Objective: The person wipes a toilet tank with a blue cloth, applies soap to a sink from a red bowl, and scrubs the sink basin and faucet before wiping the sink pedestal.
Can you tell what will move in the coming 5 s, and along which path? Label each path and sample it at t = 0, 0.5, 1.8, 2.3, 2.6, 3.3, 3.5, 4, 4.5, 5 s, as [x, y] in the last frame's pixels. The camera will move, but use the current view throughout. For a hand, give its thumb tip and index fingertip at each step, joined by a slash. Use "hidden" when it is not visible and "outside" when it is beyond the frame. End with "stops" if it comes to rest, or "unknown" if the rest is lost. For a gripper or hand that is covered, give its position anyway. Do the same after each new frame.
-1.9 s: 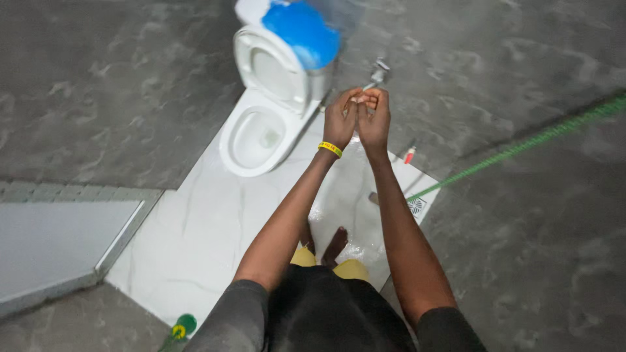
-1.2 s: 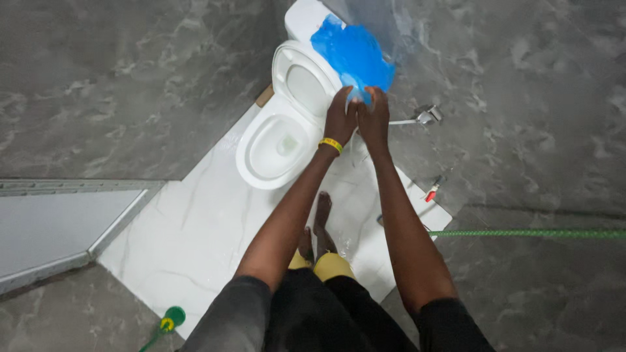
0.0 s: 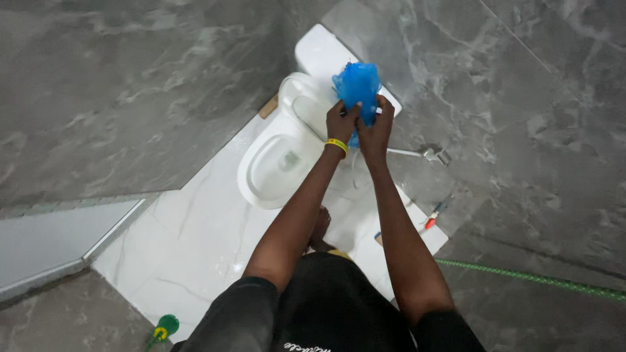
blue mesh cloth: [358, 90] [303, 124] outside outside outside outside outside outside outside outside
left hand: [359, 106]/[355, 111] [311, 128]/[297, 125] outside/[114, 351] outside outside outside outside outside outside outside
right hand: [359, 115]/[378, 96] [317, 142]/[320, 126] [143, 351]/[113, 339] outside outside outside outside outside outside outside

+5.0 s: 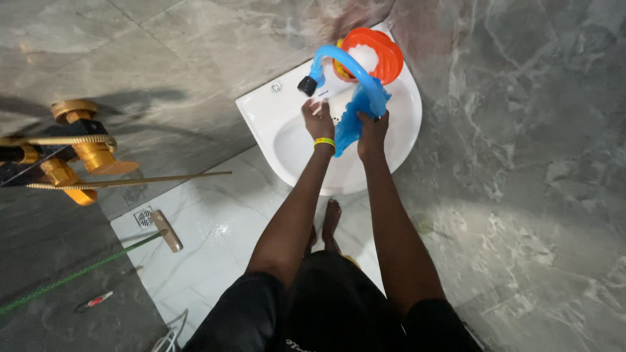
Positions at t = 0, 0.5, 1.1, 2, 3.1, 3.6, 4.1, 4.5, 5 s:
blue mesh cloth: [356, 115] [340, 125] [348, 111] [348, 111] [338, 114] [352, 106] [359, 105] [359, 115] [356, 120]
left hand: [326, 102]/[312, 100] [332, 122]/[326, 109] [324, 108]/[314, 106] [310, 90]/[304, 83] [356, 108]/[355, 106] [350, 120]/[343, 115] [352, 116]/[348, 122] [356, 125]/[356, 117] [352, 127]/[343, 116]
right hand: [359, 115]/[373, 102] [341, 130]/[349, 124] [360, 116]/[357, 113] [320, 97]/[319, 88] [359, 116]/[362, 107] [353, 117]/[359, 113] [354, 120]/[362, 113] [368, 124]/[378, 115] [370, 124]/[372, 115]

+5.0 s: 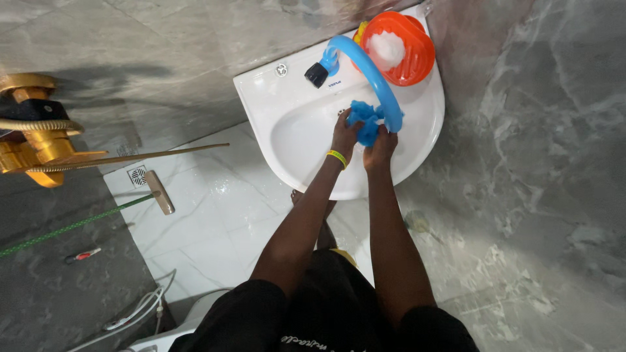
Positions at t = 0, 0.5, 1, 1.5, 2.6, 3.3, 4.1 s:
blue mesh cloth: [367, 121] [373, 114] [369, 110] [368, 111] [369, 109] [369, 104] [367, 109]
left hand: [361, 124]/[354, 110] [374, 120]/[375, 109] [374, 113]/[366, 102] [376, 112]/[364, 101] [371, 113]/[361, 114] [371, 107]/[361, 95] [358, 106]/[353, 101]
right hand: [382, 125]/[385, 114] [375, 117]/[382, 108] [384, 121]/[387, 113] [380, 124]/[381, 122] [379, 116]/[386, 107] [377, 116]/[377, 110] [383, 111]/[383, 106]

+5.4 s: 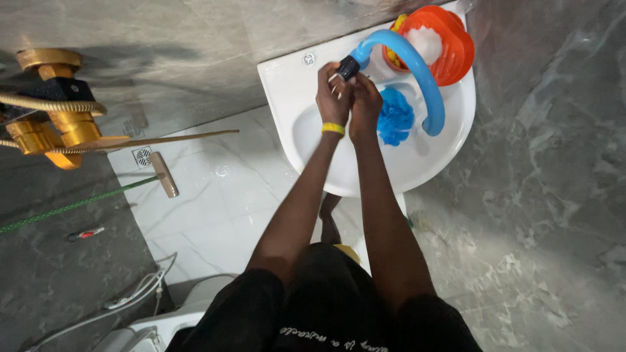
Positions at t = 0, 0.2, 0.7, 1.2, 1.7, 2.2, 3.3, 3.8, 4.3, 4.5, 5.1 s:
blue mesh cloth: [394, 115] [399, 114] [349, 133] [398, 115] [378, 153] [340, 122] [394, 123] [331, 145] [341, 115] [322, 139] [320, 159]
left hand: [351, 82]/[336, 65] [364, 113]/[360, 97] [343, 145]/[343, 146] [409, 138]/[415, 119] [374, 169]/[367, 170] [346, 141]/[340, 125] [393, 150]/[387, 130] [343, 160]/[344, 139] [349, 133]/[338, 115] [340, 152]/[336, 144] [336, 172]/[327, 152]
right hand: [357, 83]/[354, 74] [375, 106]/[376, 95] [344, 154]/[341, 140] [401, 133]/[407, 117] [378, 173]/[372, 165] [332, 145]/[336, 114] [390, 143]/[394, 120] [335, 162]/[328, 148] [334, 135]/[340, 108] [331, 158]/[326, 138] [330, 178]/[321, 161]

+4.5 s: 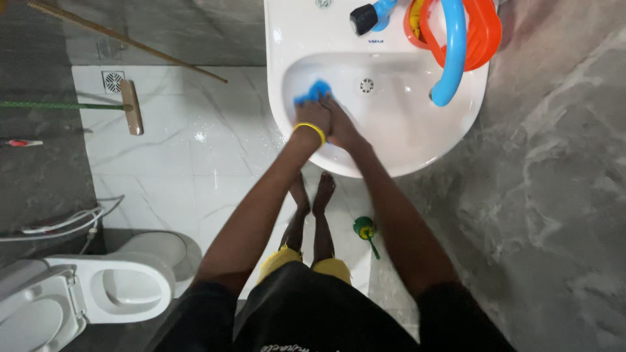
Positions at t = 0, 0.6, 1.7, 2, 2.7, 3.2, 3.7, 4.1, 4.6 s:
blue mesh cloth: [314, 94] [306, 112] [408, 81] [371, 121] [404, 115] [396, 111] stops
red soap bowl with white powder: [464, 30] [464, 30] [464, 30] [464, 30] [464, 30] [459, 28] [443, 36] [434, 24] [447, 17]
left hand: [329, 124]/[326, 114] [318, 143]/[315, 120] [394, 114]/[392, 92] [360, 150]/[362, 138] [404, 116]/[406, 97] [437, 47]/[421, 51] [406, 53]/[407, 52] [409, 45]/[408, 45] [420, 42]/[411, 36]
right hand: [318, 126]/[318, 103] [310, 147]/[306, 125] [401, 107]/[413, 88] [364, 153]/[371, 131] [413, 115]/[422, 98] [465, 59]/[472, 58] [476, 62]/[464, 54] [458, 46]/[444, 52] [464, 48]/[466, 53]

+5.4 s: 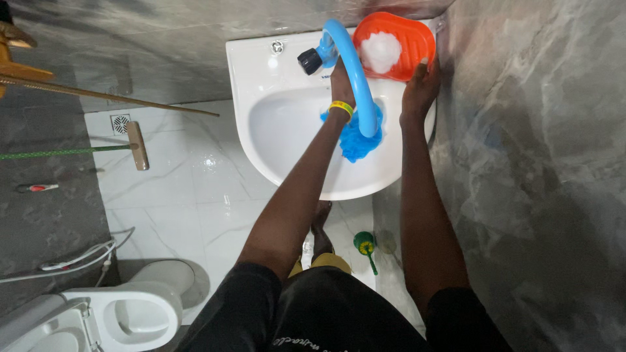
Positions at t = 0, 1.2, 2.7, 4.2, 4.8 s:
red soap bowl with white powder: [393, 47] [376, 71] [128, 244] outside outside
left hand: [356, 63]/[354, 56] [344, 78]/[334, 64] [101, 281]/[98, 266] outside outside
right hand: [425, 60]/[429, 50] [405, 87]/[411, 77] [159, 244]/[154, 224] outside outside

